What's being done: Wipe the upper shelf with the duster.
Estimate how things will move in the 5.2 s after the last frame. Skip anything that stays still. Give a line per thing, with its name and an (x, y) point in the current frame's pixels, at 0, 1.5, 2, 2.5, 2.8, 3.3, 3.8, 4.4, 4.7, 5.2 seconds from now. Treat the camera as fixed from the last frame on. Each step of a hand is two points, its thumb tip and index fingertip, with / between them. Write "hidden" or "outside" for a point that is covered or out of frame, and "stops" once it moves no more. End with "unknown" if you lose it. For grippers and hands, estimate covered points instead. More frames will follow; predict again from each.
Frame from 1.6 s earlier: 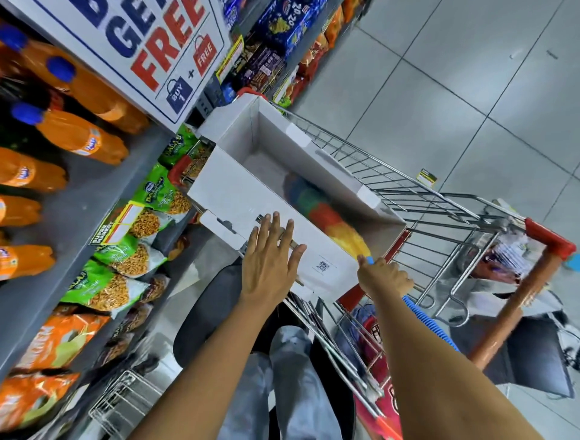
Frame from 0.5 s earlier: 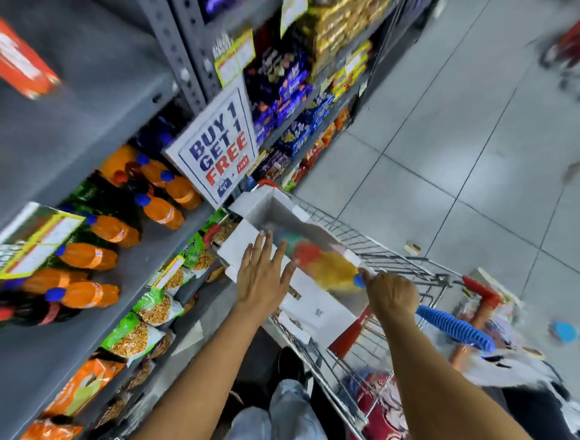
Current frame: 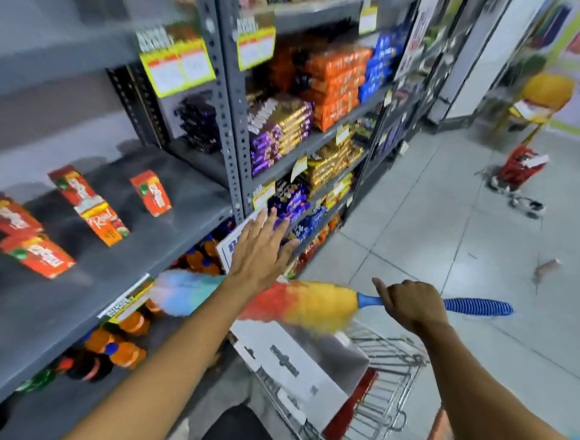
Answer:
rainbow feather duster with blue handle: (331, 303) outside outside outside outside outside hidden hidden outside outside
right hand: (375, 282)/(385, 290) outside outside outside (51, 8)/(106, 31) outside unknown

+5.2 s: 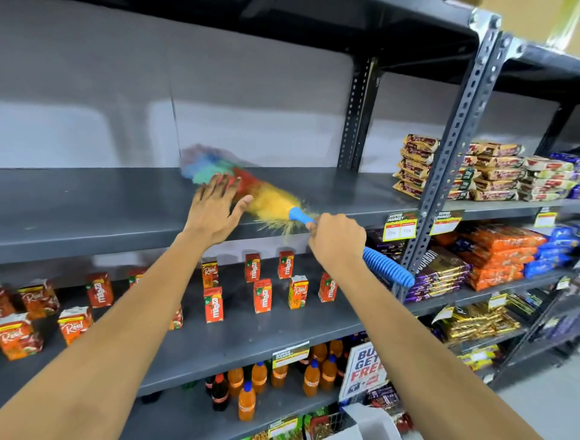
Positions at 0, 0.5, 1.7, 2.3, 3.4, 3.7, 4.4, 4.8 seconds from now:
rainbow feather duster with blue handle: (284, 209) (282, 203) (224, 215) (177, 205) (232, 221) (146, 218) (186, 219) (291, 200)
left hand: (246, 198)/(236, 177) (242, 208)/(232, 184) (203, 196)/(192, 167) (108, 182)/(95, 155) (198, 190)/(188, 166) (110, 189)/(93, 166) (180, 178)/(172, 152) (182, 186)/(172, 161)
right hand: (314, 220)/(325, 223) (305, 226)/(309, 221) (262, 226)/(263, 215) (204, 219)/(210, 207) (266, 233)/(266, 225) (186, 224)/(179, 210) (239, 217)/(221, 209) (316, 214)/(324, 209)

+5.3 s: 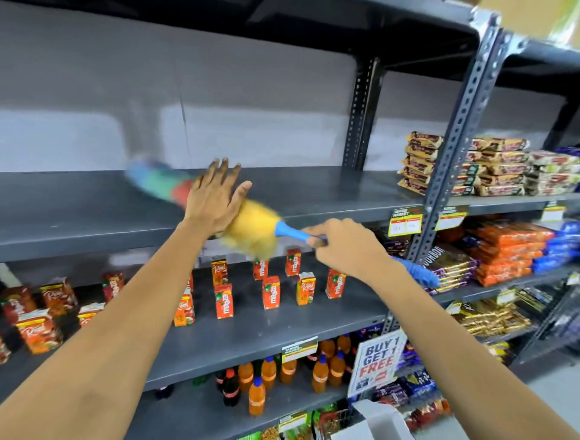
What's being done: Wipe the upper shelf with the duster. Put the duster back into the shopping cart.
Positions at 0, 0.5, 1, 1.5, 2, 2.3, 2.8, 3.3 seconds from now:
rainbow feather duster with blue handle: (266, 227) (244, 308) (342, 381) outside outside outside outside outside
left hand: (245, 184)/(236, 164) (244, 188)/(236, 167) (333, 287)/(331, 266) (406, 396)/(398, 375) outside outside outside outside
right hand: (315, 238)/(298, 228) (322, 295)/(307, 290) (394, 360)/(389, 361) outside outside outside outside outside

